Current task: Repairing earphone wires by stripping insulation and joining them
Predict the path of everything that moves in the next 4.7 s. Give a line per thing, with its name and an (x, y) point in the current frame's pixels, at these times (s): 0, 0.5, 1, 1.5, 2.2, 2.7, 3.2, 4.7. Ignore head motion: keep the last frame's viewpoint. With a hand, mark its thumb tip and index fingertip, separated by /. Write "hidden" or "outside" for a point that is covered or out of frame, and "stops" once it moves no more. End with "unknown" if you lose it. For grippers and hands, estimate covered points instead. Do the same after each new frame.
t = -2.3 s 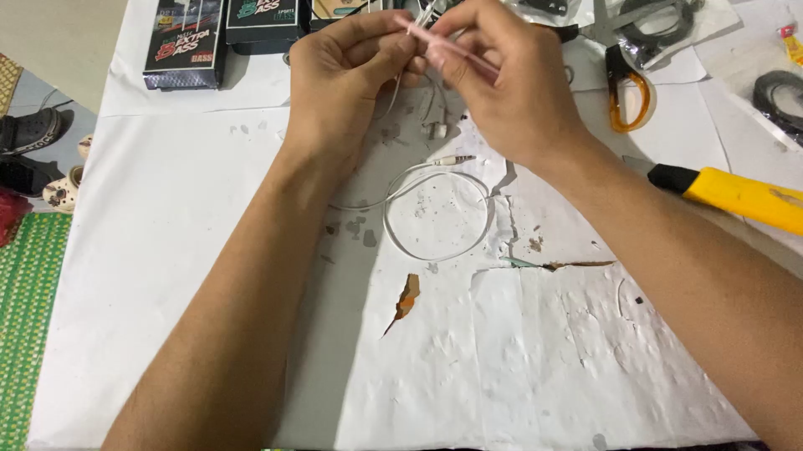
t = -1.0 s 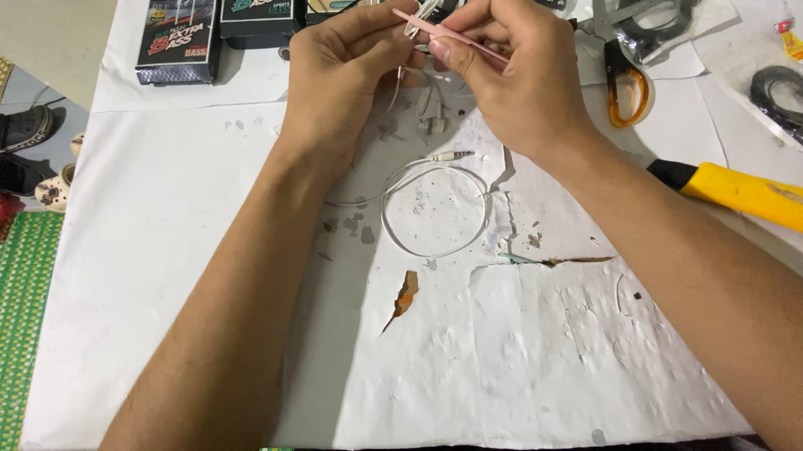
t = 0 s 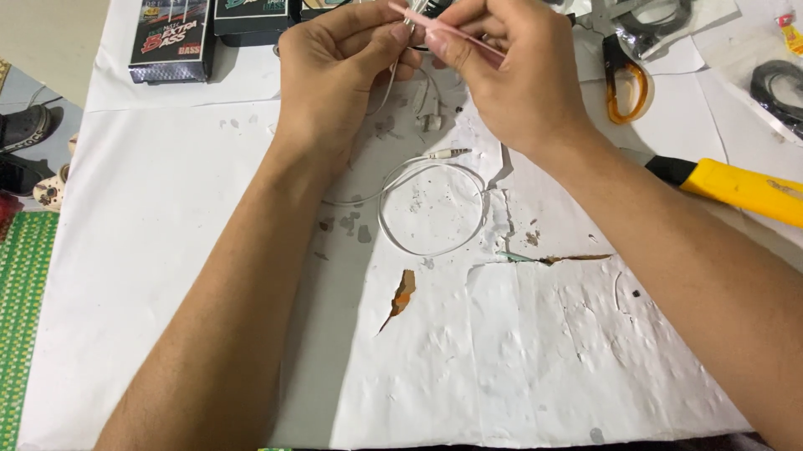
white wired earphones: (419, 113) (421, 109) (418, 102) (417, 101) (420, 87) (418, 64) (439, 56) (437, 72)
pink pen-shaped craft knife: (448, 31) (448, 33) (448, 28) (441, 23) (459, 23) outside (512, 5) (509, 24)
left hand: (404, 29)/(414, 13) (406, 26)/(413, 14) (405, 27)/(412, 12) (410, 33)/(418, 14) (437, 54)/(425, 4) (421, 50)/(429, 13) (428, 72)/(447, 50) (451, 77)/(452, 52)
right hand: (430, 35)/(441, 31) (430, 40)/(444, 34) (425, 40)/(436, 24) (427, 31)/(434, 22) (443, 27)/(442, 3) (456, 1)/outside (467, 13)/(472, 32) (479, 19)/(482, 40)

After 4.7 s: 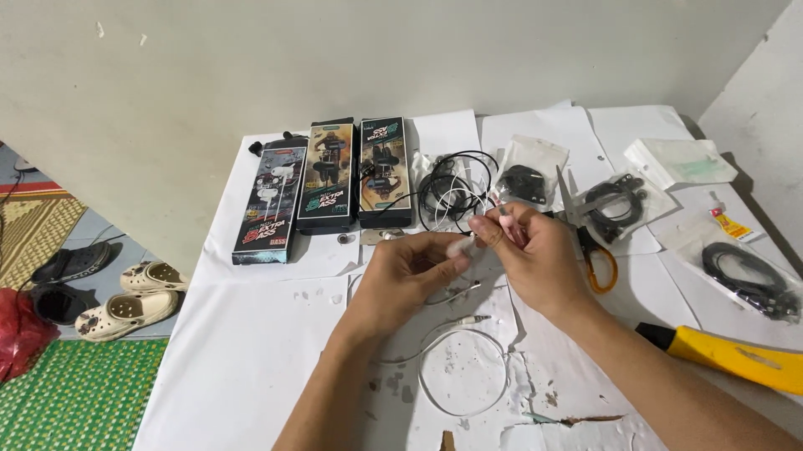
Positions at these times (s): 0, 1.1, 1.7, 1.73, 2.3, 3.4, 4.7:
white wired earphones: (457, 257) (450, 287) (454, 264) (453, 264) (453, 260) (467, 236) (475, 255)
pink pen-shaped craft knife: (507, 223) (491, 280) (548, 228) (548, 228) (539, 236) (559, 209) (524, 227)
left hand: (468, 267)/(467, 246) (398, 207)/(410, 197) (441, 229)/(440, 219) (442, 230)/(440, 220) (461, 233)/(467, 228) (446, 228)/(454, 211) (464, 259)/(472, 248)
right hand: (485, 220)/(488, 231) (466, 297)/(456, 286) (479, 246)/(476, 238) (479, 246)/(476, 239) (467, 248)/(467, 233) (497, 201)/(488, 189) (499, 248)/(484, 235)

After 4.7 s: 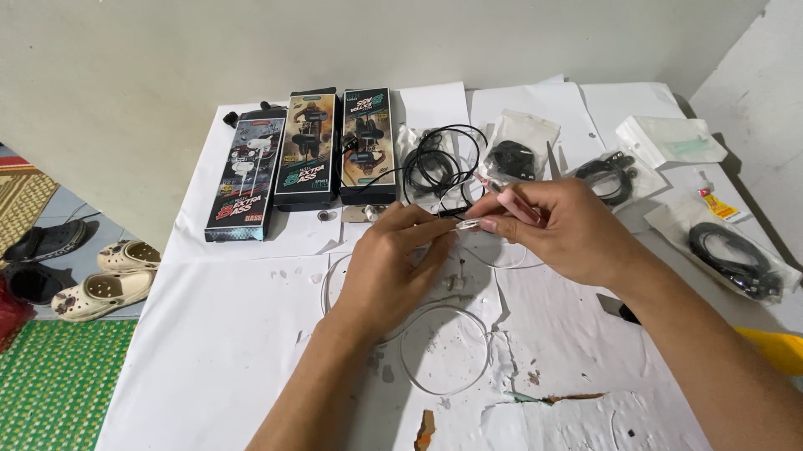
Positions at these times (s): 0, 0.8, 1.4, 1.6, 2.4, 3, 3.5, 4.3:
left hand: (450, 237)/(458, 225) (453, 238)/(461, 229) (467, 246)/(471, 237) (472, 246)/(477, 238) (464, 247)/(459, 239) (469, 253)/(468, 243) (462, 242)/(461, 238) (462, 237)/(460, 243)
right hand: (486, 226)/(471, 213) (483, 236)/(476, 229) (481, 237)/(479, 228) (487, 235)/(484, 226) (473, 232)/(480, 245) (480, 236)/(481, 246) (479, 237)/(489, 253) (474, 238)/(484, 254)

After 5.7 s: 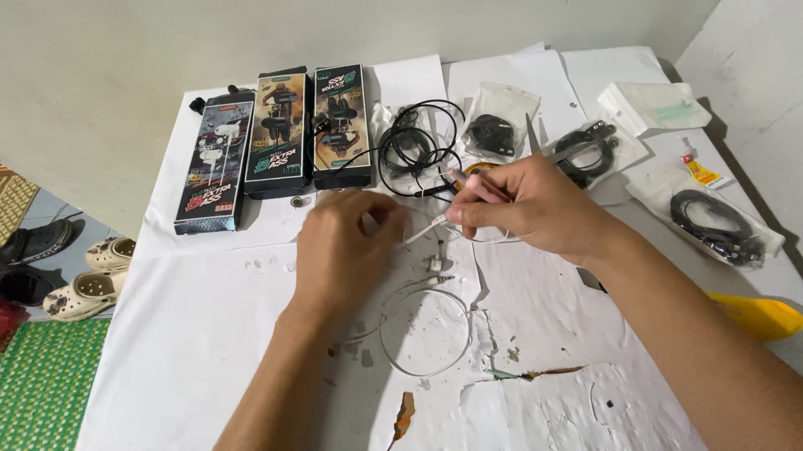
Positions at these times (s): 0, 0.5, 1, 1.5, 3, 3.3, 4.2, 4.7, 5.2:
white wired earphones: (437, 225) (436, 231) (452, 220) (451, 215) (441, 211) (437, 208) (435, 203) (429, 201) (429, 210)
pink pen-shaped craft knife: (479, 187) (474, 193) (481, 178) (482, 174) (490, 184) (490, 162) (490, 165) (486, 170) (481, 179)
left hand: (403, 211)/(396, 211) (408, 215)/(403, 210) (449, 219)/(455, 206) (441, 217)/(449, 214) (426, 214)/(431, 203) (433, 211)/(431, 194) (425, 202)/(414, 175) (395, 194)/(394, 174) (388, 221)/(397, 208)
right hand: (449, 219)/(463, 234) (443, 222)/(463, 244) (459, 194)/(468, 223) (463, 193)/(466, 215) (458, 203)/(453, 204) (452, 187)/(444, 188) (451, 184)/(445, 177) (450, 187)/(445, 182) (446, 196)/(443, 197)

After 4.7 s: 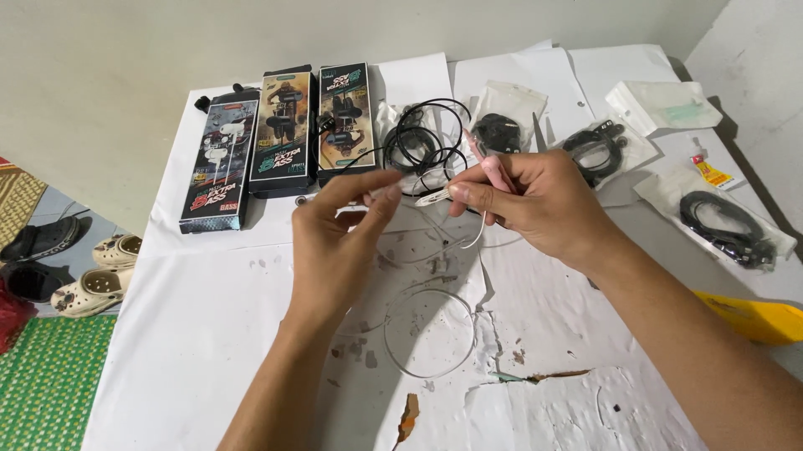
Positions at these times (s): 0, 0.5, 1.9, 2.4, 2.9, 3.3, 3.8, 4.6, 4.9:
pink pen-shaped craft knife: (492, 169) (487, 178) (497, 168) (495, 173) (490, 177) (510, 159) (508, 157) (488, 176) (486, 178)
left hand: (400, 193)/(399, 173) (392, 221)/(402, 207) (427, 201)/(416, 188) (436, 208)/(427, 190) (434, 205)/(422, 190) (457, 229)/(434, 203) (441, 225)/(441, 217) (427, 214)/(422, 203) (423, 218)/(424, 207)
right hand: (456, 186)/(450, 181) (451, 196)/(449, 197) (457, 183)/(444, 184) (456, 192)/(444, 184) (456, 200)/(446, 190) (469, 182)/(460, 178) (473, 172)/(463, 180) (451, 189)/(448, 196) (450, 190)/(446, 201)

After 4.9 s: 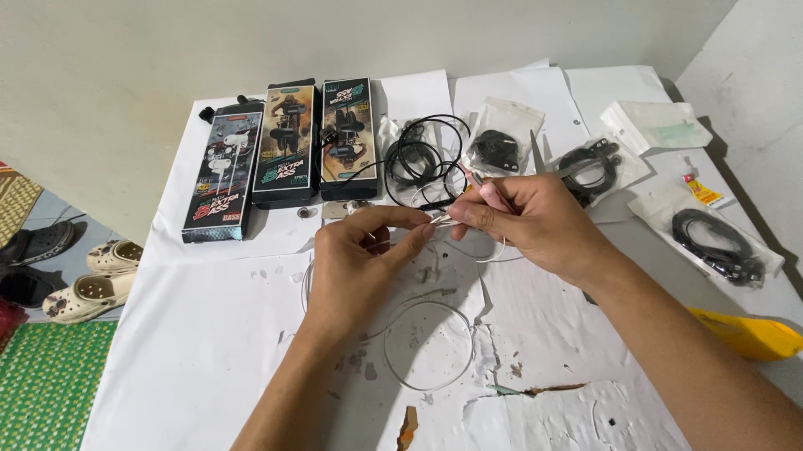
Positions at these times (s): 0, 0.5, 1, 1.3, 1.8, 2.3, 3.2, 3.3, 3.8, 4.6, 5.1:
pink pen-shaped craft knife: (489, 193) (487, 196) (486, 194) (487, 194) (496, 187) (499, 186) (496, 188) (498, 189) (493, 195) (508, 196) (505, 191)
left hand: (427, 231)/(428, 220) (431, 232)/(427, 220) (433, 229)/(427, 222) (433, 234)/(429, 223) (434, 236)/(425, 223) (437, 240)/(429, 227) (430, 233)/(430, 215) (430, 232)/(428, 219) (443, 250)/(432, 213) (433, 232)/(442, 216) (435, 232)/(446, 218)
right hand: (454, 204)/(450, 214) (451, 210)/(447, 215) (450, 209)/(448, 215) (450, 210)/(449, 216) (462, 197)/(455, 199) (466, 199)/(460, 199) (461, 212)/(457, 200) (462, 213)/(458, 201) (458, 223)/(458, 208) (473, 220)/(474, 223) (469, 213)/(460, 208)

